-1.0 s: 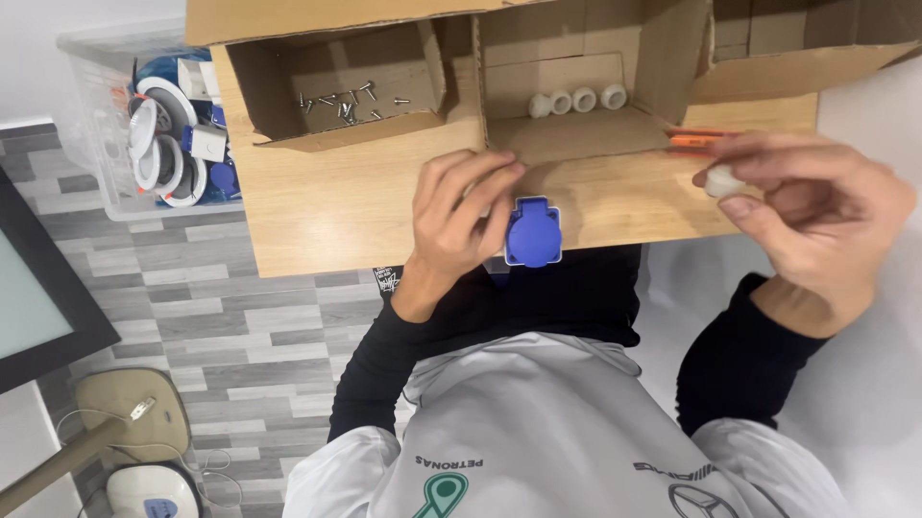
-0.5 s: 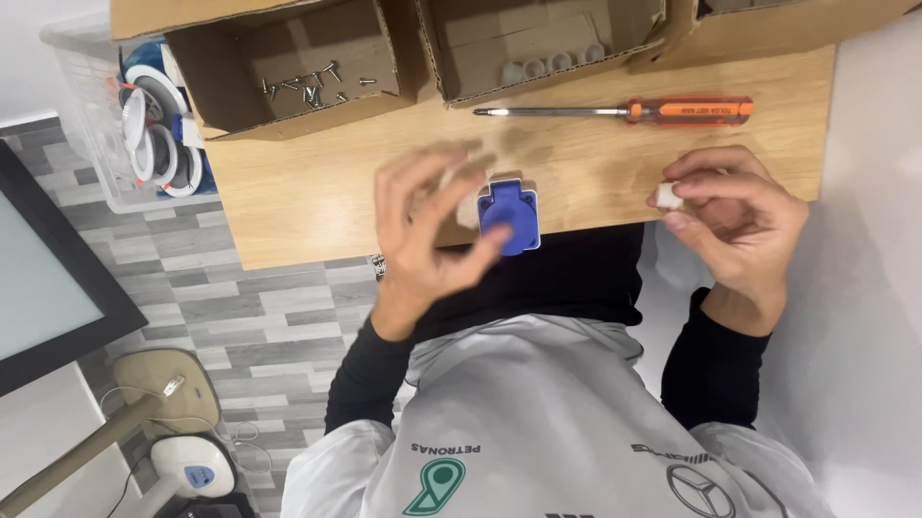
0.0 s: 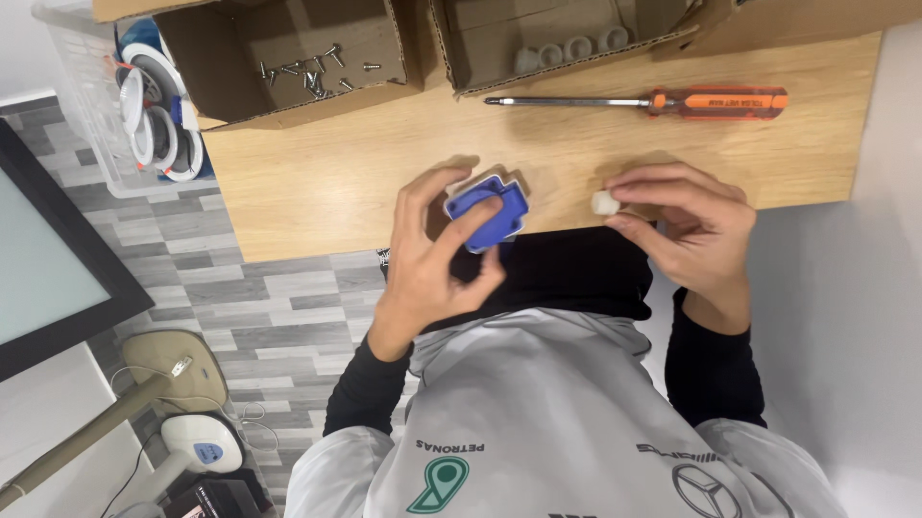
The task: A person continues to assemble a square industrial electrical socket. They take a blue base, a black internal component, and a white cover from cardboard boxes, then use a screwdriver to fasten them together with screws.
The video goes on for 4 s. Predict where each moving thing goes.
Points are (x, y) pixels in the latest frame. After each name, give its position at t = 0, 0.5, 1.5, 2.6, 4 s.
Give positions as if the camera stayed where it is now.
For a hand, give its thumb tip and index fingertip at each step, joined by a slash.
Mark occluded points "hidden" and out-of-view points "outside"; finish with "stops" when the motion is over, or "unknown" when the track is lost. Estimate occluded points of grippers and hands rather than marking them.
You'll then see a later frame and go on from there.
blue and white square socket: (487, 211) (493, 221) (504, 251) (509, 281) (493, 201)
white plastic gland cap: (605, 203) (542, 208) (559, 239) hidden hidden
left hand: (503, 238)/(502, 199) (501, 236)/(511, 217) (512, 271)/(522, 260) (513, 300)/(529, 301) (489, 202)/(510, 188)
right hand: (601, 215)/(615, 190) (542, 210)/(547, 199) (550, 240)/(553, 239) (554, 253)/(557, 228) (789, 163)/(760, 86)

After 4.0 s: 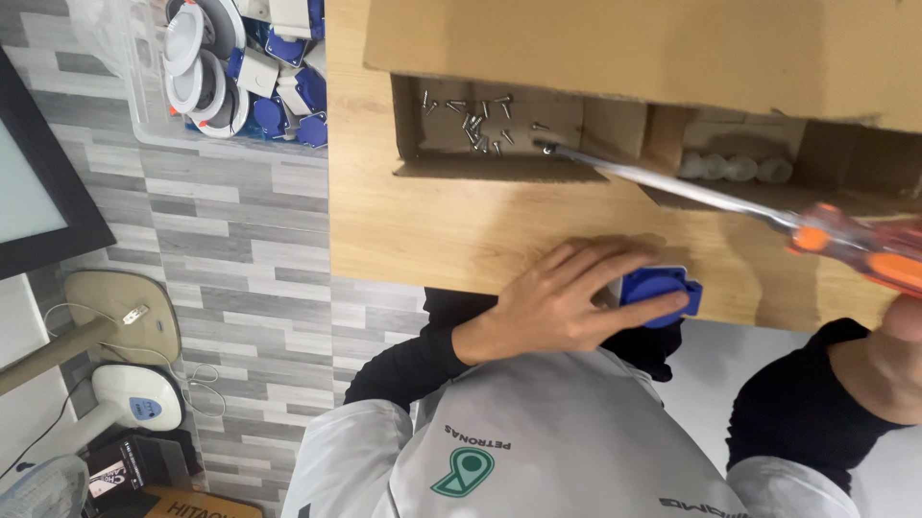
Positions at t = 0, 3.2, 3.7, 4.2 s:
blue and white square socket: (655, 295) (676, 322) (670, 303) (673, 306)
orange-handled screwdriver: (778, 219) (826, 304) (845, 369) (826, 383)
small silver screw: hidden (619, 256) (692, 322) hidden
left hand: (637, 287)/(685, 293) (689, 370)/(710, 320) (681, 316)/(714, 316) (683, 315)/(716, 312)
right hand: (916, 322)/(878, 232) (902, 319)/(886, 298) outside (842, 426)/(907, 370)

